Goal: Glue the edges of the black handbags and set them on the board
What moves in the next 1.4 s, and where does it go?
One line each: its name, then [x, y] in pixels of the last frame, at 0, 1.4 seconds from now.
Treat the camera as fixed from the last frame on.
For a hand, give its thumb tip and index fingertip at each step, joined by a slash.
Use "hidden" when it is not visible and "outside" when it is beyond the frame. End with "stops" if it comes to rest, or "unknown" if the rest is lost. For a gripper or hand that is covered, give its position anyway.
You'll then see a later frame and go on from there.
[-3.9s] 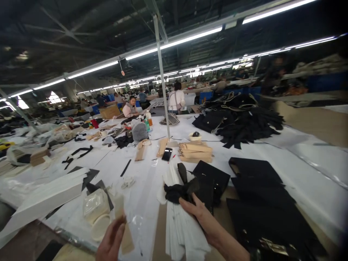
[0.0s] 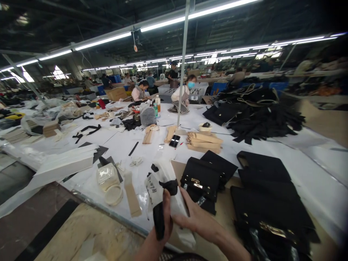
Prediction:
bundle of white strips tied with black cloth: [167, 199] [195, 192]
right hand: [175, 216]/[172, 186] [194, 193]/[188, 194]

